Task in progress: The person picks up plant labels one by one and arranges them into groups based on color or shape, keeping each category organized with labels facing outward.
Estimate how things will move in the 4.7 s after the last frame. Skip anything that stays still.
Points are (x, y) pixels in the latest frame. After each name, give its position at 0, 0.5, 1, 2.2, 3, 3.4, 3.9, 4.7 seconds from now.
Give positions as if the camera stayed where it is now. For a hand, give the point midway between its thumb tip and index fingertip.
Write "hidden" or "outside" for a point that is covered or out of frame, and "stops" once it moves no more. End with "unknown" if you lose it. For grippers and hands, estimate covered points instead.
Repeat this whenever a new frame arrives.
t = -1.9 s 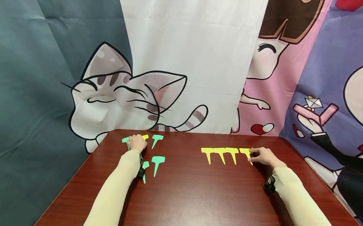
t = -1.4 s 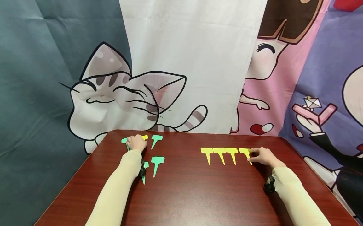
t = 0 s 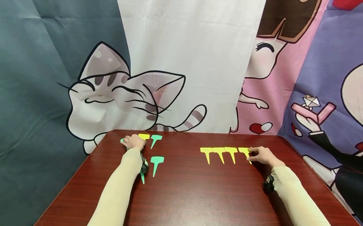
yellow T-shaped plant label: (144, 137) (145, 137) (145, 137) (149, 136) (157, 139) (162, 139) (171, 143) (183, 148)
left hand: (139, 142) (139, 141) (140, 140) (145, 144) (151, 146) (156, 147) (165, 149) (178, 153)

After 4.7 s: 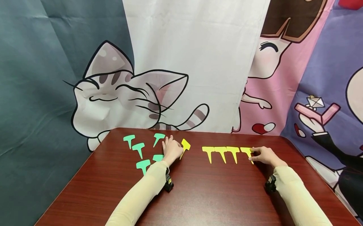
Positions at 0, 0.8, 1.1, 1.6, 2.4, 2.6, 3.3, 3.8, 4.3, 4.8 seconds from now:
yellow T-shaped plant label: (185, 147) (191, 149) (192, 149) (194, 150) stops
left hand: (180, 151) (186, 154) (187, 154) (190, 154) (192, 154) (192, 154) (193, 154) (192, 155) (190, 153) (185, 147)

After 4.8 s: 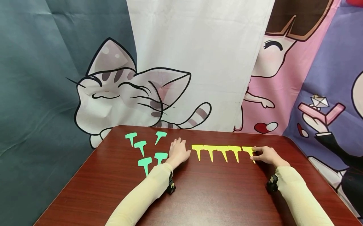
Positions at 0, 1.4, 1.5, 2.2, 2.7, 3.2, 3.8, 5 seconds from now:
green T-shaped plant label: (161, 158) (161, 158) (161, 158) (162, 157) (162, 157) (163, 158) (164, 156) (175, 156)
left hand: (187, 146) (161, 160) (160, 161) (157, 165) (157, 164) (157, 164) (157, 164) (167, 164)

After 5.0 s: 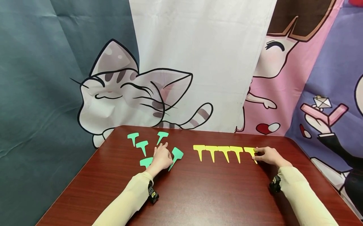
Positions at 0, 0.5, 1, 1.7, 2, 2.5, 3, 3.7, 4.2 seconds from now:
green T-shaped plant label: (176, 156) (186, 157) (198, 160) (213, 164) (218, 165) (230, 168) (242, 173) (251, 173) (256, 173)
left hand: (169, 163) (178, 164) (191, 166) (205, 169) (211, 170) (223, 174) (236, 178) (250, 181) (257, 180)

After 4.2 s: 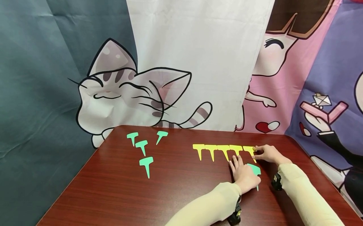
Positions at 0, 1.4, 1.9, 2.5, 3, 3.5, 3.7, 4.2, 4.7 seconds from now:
left hand: (257, 179) (261, 178) (261, 178) (256, 176) (244, 158) (227, 148) (220, 146) (205, 142) (193, 141)

